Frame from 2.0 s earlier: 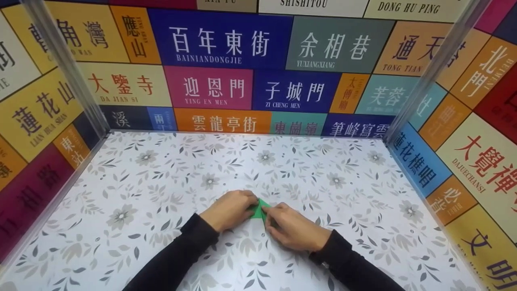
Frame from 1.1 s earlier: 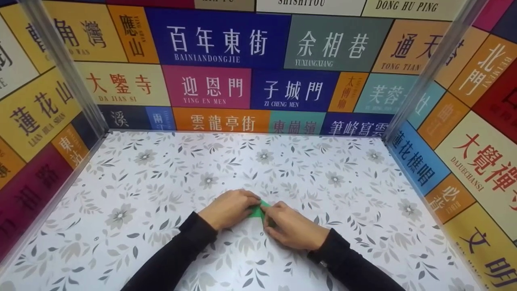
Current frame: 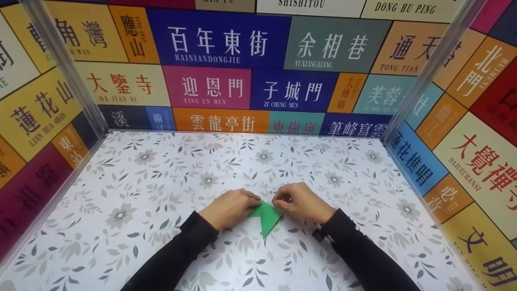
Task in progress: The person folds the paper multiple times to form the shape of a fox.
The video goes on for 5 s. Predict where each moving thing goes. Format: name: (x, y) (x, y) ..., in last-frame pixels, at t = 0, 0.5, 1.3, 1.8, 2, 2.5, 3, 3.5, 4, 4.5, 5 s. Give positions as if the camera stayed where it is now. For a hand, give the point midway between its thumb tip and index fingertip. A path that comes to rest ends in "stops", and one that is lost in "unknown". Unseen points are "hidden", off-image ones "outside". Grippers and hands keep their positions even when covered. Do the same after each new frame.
right hand: (278, 200) (271, 197) (271, 197) (273, 197) (274, 198) (278, 202) (288, 208) (292, 209) (290, 209) (282, 202) (274, 204)

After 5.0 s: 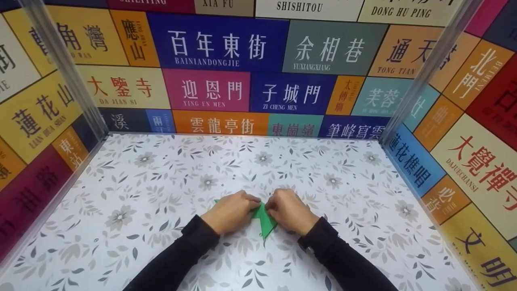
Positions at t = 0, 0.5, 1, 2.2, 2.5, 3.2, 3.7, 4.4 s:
green origami paper: (262, 214) (260, 214) (254, 210) (250, 210) (250, 210) (251, 210) (252, 210) (255, 211)
left hand: (261, 205) (261, 205) (248, 199) (227, 196) (233, 193) (238, 194) (243, 196) (250, 202)

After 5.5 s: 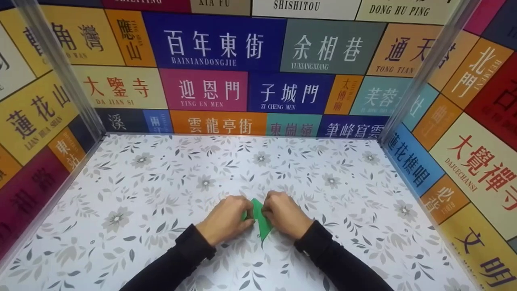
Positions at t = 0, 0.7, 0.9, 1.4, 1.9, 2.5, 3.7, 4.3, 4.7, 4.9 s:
left hand: (257, 216) (259, 220) (259, 223) (259, 222) (261, 223) (262, 224) (255, 211) (254, 199) stops

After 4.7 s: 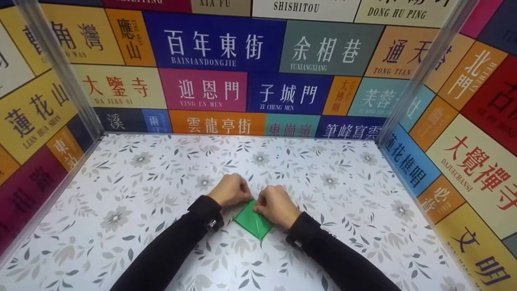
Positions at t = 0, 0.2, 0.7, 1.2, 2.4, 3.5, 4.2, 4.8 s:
left hand: (255, 194) (254, 195) (252, 197) (251, 201) (250, 204) (239, 213) (239, 213) (249, 207)

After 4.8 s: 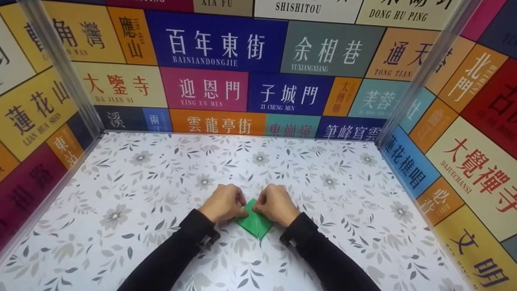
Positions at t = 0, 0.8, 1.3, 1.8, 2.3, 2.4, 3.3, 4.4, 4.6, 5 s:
green origami paper: (256, 219) (256, 219) (256, 220) (256, 220) (255, 219) (255, 218) (253, 201) (262, 186) (264, 198) (262, 204)
left hand: (249, 207) (249, 209) (250, 212) (252, 207) (253, 208) (252, 206) (250, 191) (255, 184) (258, 195) (255, 205)
right hand: (262, 204) (263, 205) (263, 206) (263, 205) (263, 205) (263, 203) (267, 189) (289, 169) (288, 169) (286, 173)

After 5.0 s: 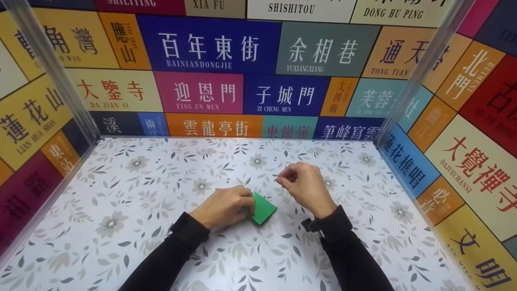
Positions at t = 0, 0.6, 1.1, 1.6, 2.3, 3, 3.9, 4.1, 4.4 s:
right hand: (283, 176) (280, 180) (279, 181) (274, 192) (268, 213) (274, 210) (286, 195) stops

